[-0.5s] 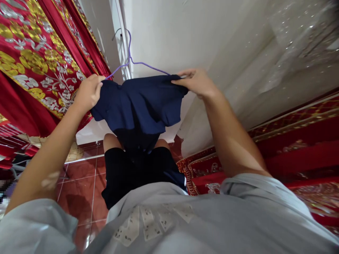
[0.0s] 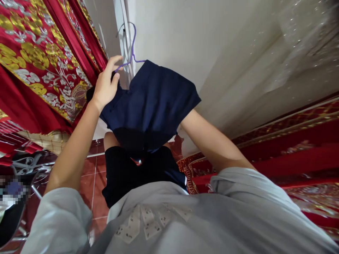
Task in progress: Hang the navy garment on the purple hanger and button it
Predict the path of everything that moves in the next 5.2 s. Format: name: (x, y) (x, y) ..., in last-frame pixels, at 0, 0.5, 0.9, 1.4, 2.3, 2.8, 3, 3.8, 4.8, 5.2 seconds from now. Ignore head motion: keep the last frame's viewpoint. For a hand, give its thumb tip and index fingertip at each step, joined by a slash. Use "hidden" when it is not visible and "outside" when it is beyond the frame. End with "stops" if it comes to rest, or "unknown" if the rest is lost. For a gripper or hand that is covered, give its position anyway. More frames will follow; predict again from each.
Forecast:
navy blue garment: (147, 104) (149, 102) (127, 113) (106, 130) (136, 103) (133, 106) (140, 107) (145, 102) (142, 103) (142, 103)
purple wire hanger: (132, 61) (133, 61) (100, 68) (90, 95) (132, 59) (128, 65) stops
left hand: (120, 73)/(119, 59) (108, 85)/(106, 84) (106, 67)/(120, 69) (91, 97)/(87, 106) (140, 121)/(139, 104) (157, 107)/(156, 98) (154, 100)/(148, 81) (138, 111)/(137, 101) unknown

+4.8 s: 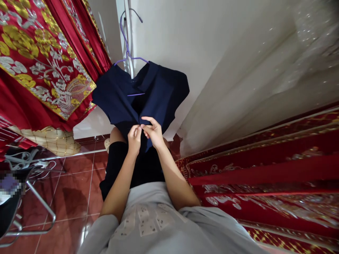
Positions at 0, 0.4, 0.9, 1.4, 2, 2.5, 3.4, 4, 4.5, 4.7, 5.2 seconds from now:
navy blue garment: (141, 100) (141, 101) (140, 100) (140, 99) (134, 104) (134, 107) (136, 105) (133, 104) (142, 112) (140, 124) (138, 119)
right hand: (141, 125)/(140, 119) (141, 124)/(141, 127) (136, 132)/(138, 131) (142, 126)/(141, 127) (145, 75)/(145, 80) (147, 72)/(147, 77) (139, 82)/(138, 92) (143, 106)/(143, 109) (138, 126)/(137, 124) (126, 136)/(124, 125) (139, 86)/(139, 89)

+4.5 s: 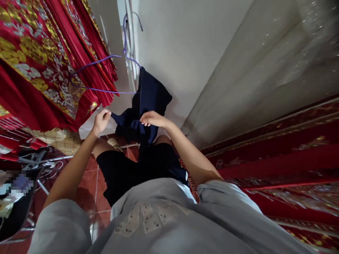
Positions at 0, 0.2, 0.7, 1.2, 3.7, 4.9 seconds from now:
navy blue garment: (146, 109) (144, 121) (142, 116) (145, 120) (144, 113) (146, 99)
purple wire hanger: (126, 59) (126, 59) (126, 59) (126, 59) (112, 67) (162, 48)
left hand: (112, 113)/(111, 117) (125, 109)/(126, 113) (131, 138)/(124, 140) (106, 122)/(105, 125) (105, 75)/(104, 75) (86, 87)/(104, 96)
right hand: (141, 123)/(140, 122) (131, 134)/(128, 123) (142, 85)/(141, 87) (159, 87)/(168, 89) (124, 74)/(122, 87) (195, 69)/(190, 72)

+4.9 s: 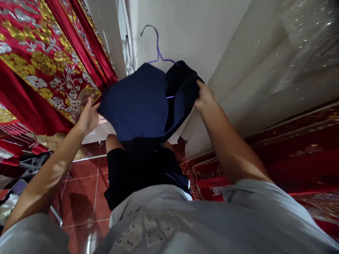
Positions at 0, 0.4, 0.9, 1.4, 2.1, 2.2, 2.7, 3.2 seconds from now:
navy blue garment: (146, 106) (136, 102) (141, 106) (145, 104) (145, 104) (144, 103) (144, 103) (143, 109)
purple wire hanger: (159, 60) (133, 59) (139, 65) stops
left hand: (89, 95)/(106, 103) (123, 128)/(104, 115) (141, 137)/(144, 127) (147, 139)/(146, 133) (146, 139)/(145, 138) (145, 139)/(146, 140) (147, 142)/(146, 144) (143, 109)/(142, 103)
right hand: (192, 78)/(188, 80) (181, 72)/(175, 78) (183, 78)/(175, 82) (146, 139)/(148, 139) (146, 137)/(144, 136) (145, 138)/(143, 137) (146, 115)/(148, 118) (143, 81)/(144, 82)

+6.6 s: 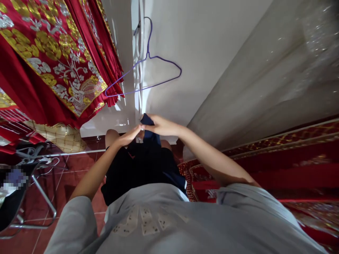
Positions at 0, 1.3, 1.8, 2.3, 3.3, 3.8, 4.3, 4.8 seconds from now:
navy blue garment: (150, 134) (144, 126) (145, 123) (142, 122) (150, 113) (150, 107) (155, 100) (136, 145)
purple wire hanger: (148, 59) (148, 59) (148, 59) (154, 59) (143, 58) (145, 60) (146, 56) (119, 94)
left hand: (144, 128)/(147, 135) (110, 126)/(111, 126) (112, 106)/(115, 109) (117, 85)/(118, 80) (119, 74)/(120, 73) (125, 68)/(120, 72) (122, 85)/(117, 75) (126, 90)/(135, 93)
right hand: (140, 128)/(139, 126) (153, 94)/(164, 99) (161, 96)/(169, 103) (156, 100)/(163, 108) (181, 96)/(193, 78) unknown

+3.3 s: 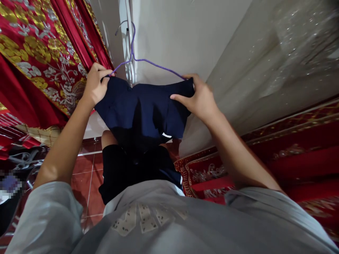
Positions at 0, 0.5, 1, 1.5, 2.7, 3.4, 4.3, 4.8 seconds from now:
navy blue garment: (143, 113) (143, 107) (147, 101) (129, 144) (139, 104) stops
purple wire hanger: (132, 61) (135, 63) (135, 59) (110, 96) hidden (130, 65) stops
left hand: (111, 76)/(112, 75) (116, 70)/(113, 74) (115, 87)/(109, 77) (117, 91)/(126, 94) (132, 127)/(139, 114) (136, 132)/(136, 128) (137, 134)/(134, 132) (135, 138)/(136, 135)

